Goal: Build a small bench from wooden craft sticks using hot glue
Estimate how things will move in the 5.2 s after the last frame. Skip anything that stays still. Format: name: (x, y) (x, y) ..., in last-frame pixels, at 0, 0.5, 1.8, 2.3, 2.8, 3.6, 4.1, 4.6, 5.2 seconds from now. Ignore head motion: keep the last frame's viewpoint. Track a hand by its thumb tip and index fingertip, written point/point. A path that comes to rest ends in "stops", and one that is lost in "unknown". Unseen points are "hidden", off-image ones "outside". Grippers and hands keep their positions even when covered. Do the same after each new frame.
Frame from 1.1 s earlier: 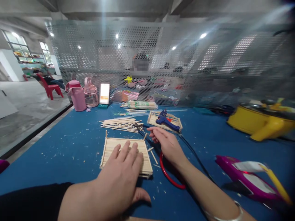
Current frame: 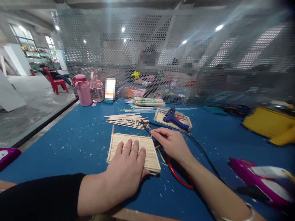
left hand: (148, 169)/(144, 150) (110, 116)/(113, 121) (115, 124)/(116, 126) (114, 124)/(116, 127) (113, 120)/(116, 126) (114, 122)/(116, 126) unknown
right hand: (151, 132)/(149, 135) (156, 128)/(155, 123) (158, 127)/(156, 124) (159, 127)/(156, 124) (160, 127)/(156, 125) (160, 127)/(156, 125) (159, 127)/(155, 125) (161, 129)/(156, 125) (161, 131)/(157, 131)

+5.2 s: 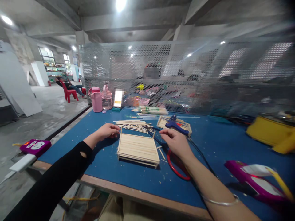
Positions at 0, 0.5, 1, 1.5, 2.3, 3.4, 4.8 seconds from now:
long wooden craft stick: hidden (130, 127) (125, 114) (139, 125) stops
left hand: (119, 132)/(120, 130) (127, 130)/(126, 130) (117, 116)/(118, 116) (118, 118)/(120, 116) (121, 123)/(122, 124) (123, 126)/(123, 125) (121, 123)/(122, 125)
right hand: (162, 134)/(159, 134) (162, 146)/(166, 148) (173, 125)/(179, 114) (163, 130)/(158, 128) (159, 130)/(155, 130) stops

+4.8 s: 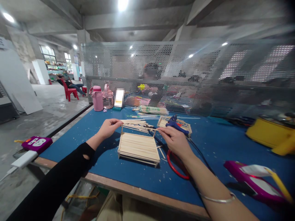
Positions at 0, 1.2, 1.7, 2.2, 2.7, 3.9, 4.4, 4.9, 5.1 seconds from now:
long wooden craft stick: (140, 126) (140, 127) (139, 127) (140, 127) (137, 129) (145, 124) (158, 139) (118, 94) (132, 114)
blue-handled cutting pliers: (153, 131) (153, 131) (153, 131) (153, 131) hidden (177, 100) (176, 115) (207, 109) (168, 120)
left hand: (122, 122)/(123, 124) (123, 124)/(123, 125) (123, 123)/(123, 124) (117, 116)/(121, 110) (153, 132)/(151, 135) (158, 122)/(157, 128) (172, 139)/(169, 148) (122, 94)/(126, 97) (137, 110)/(138, 114)
right hand: (159, 131)/(155, 130) (159, 131)/(155, 131) (159, 131)/(155, 130) (161, 130)/(156, 129) (158, 133)/(154, 131) (195, 110)/(184, 121) (178, 133)/(160, 118) (180, 127)/(183, 106) (164, 134)/(161, 113)

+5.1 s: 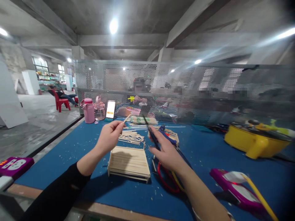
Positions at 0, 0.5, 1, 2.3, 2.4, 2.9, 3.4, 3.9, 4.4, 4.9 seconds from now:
long wooden craft stick: (119, 127) (122, 132) (123, 133) (114, 132) (115, 130) (115, 134) (114, 137) (107, 150) (111, 147) (117, 134)
blue-handled cutting pliers: (152, 133) (142, 140) (142, 140) (160, 141) (155, 149) (146, 145) stops
red and yellow scissors: (168, 177) (168, 177) (168, 177) (168, 177) (168, 177) (168, 177) (168, 177) (172, 172) (177, 166) (184, 173)
left hand: (124, 123)/(125, 127) (129, 130)/(130, 136) (132, 132)/(133, 139) (125, 131)/(131, 129) (125, 133)/(131, 126) (124, 135)/(130, 127) (125, 138)/(131, 128) (109, 158)/(106, 158) (109, 147)/(107, 149) (131, 138)/(133, 137)
right hand: (150, 146)/(147, 125) (150, 155)/(139, 132) (152, 156)/(138, 133) (163, 149)/(159, 139) (159, 156)/(157, 148) (152, 140)/(154, 139) (146, 145)/(154, 152) (173, 170)/(176, 173) (176, 160)/(177, 162) (135, 136)/(131, 137)

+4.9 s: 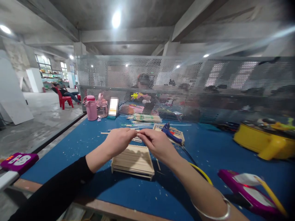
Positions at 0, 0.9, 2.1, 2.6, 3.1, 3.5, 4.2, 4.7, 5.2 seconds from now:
long wooden craft stick: (120, 133) (130, 134) (132, 136) (132, 136) (131, 136) (131, 135) (133, 136) stops
left hand: (135, 137)/(137, 136) (112, 126)/(116, 129) (115, 136)/(116, 135) (115, 136)/(115, 135) (115, 136)/(115, 135) (113, 131)/(116, 133) (118, 136)/(119, 135) stops
right hand: (139, 134)/(134, 136) (147, 137)/(146, 139) (149, 139)/(146, 140) stops

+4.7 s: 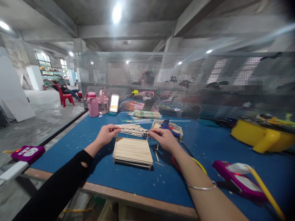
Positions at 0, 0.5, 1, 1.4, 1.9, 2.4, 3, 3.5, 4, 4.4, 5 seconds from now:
left hand: (120, 130)/(121, 130) (120, 130)/(121, 130) (120, 130)/(121, 130) (113, 122)/(116, 126) (118, 128)/(119, 131) stops

